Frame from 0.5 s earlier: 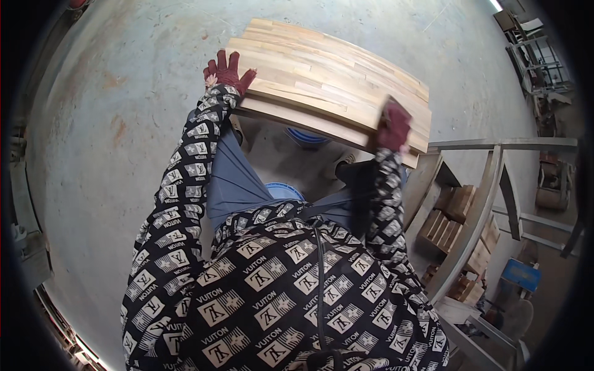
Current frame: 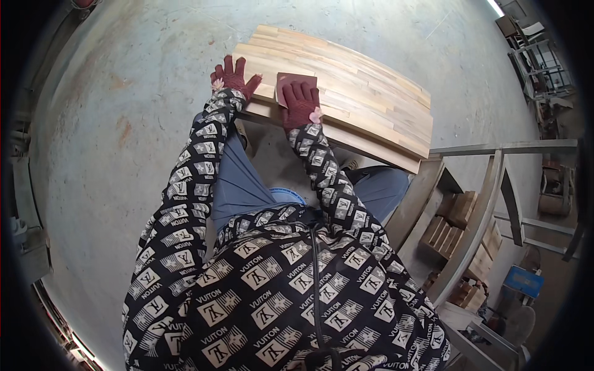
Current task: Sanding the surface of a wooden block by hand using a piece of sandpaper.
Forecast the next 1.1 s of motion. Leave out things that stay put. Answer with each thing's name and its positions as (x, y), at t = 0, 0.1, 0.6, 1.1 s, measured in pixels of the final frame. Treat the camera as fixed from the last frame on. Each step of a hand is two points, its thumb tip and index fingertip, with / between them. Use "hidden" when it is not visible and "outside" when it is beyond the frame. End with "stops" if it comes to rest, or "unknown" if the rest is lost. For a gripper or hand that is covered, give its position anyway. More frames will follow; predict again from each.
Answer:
dark red sandpaper: (295, 89) (331, 88) (382, 90) (432, 122)
left hand: (259, 78)/(241, 57) (267, 75)/(249, 52) stops
right hand: (291, 109)/(289, 84) (324, 105)/(325, 86) (362, 92)/(376, 79) (415, 115)/(421, 103)

